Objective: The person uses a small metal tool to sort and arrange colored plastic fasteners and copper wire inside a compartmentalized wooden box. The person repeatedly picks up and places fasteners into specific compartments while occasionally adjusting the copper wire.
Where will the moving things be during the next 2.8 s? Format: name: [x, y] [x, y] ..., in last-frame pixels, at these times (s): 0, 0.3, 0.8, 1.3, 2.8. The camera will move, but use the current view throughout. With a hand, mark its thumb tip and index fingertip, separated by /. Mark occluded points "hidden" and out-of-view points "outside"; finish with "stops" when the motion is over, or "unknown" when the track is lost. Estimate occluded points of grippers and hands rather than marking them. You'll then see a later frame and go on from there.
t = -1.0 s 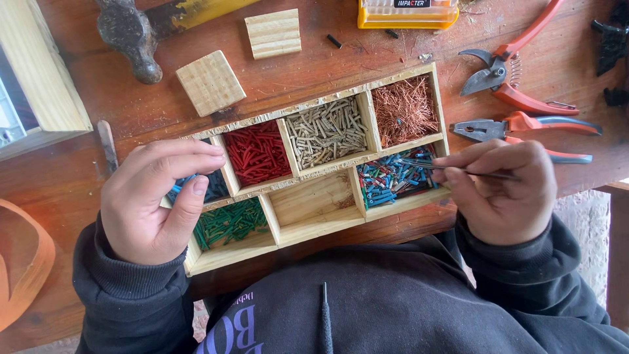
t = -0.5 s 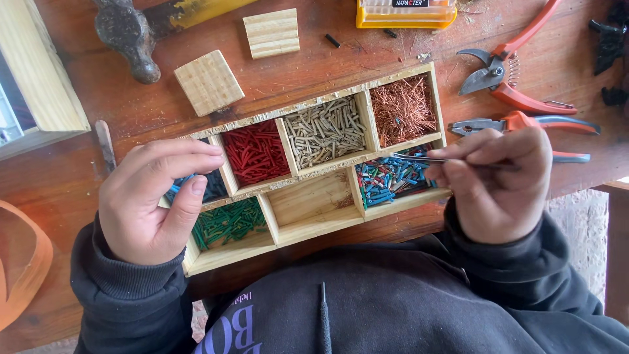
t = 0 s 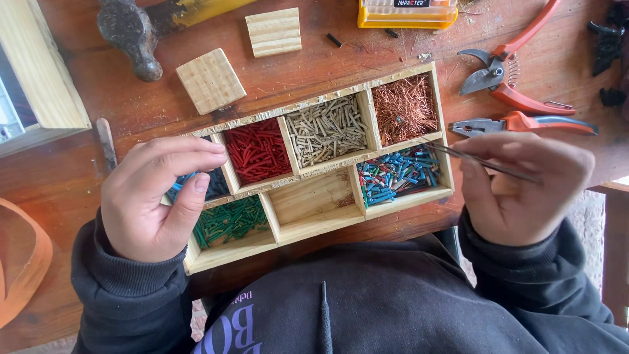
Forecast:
thin metal tweezers: [479, 161] [438, 177] [484, 181] [459, 171] [456, 181]
right hand: [469, 157]/[509, 145] [431, 175]/[451, 179] [459, 169]/[489, 174] [445, 160]/[466, 159] [450, 184]/[480, 175]

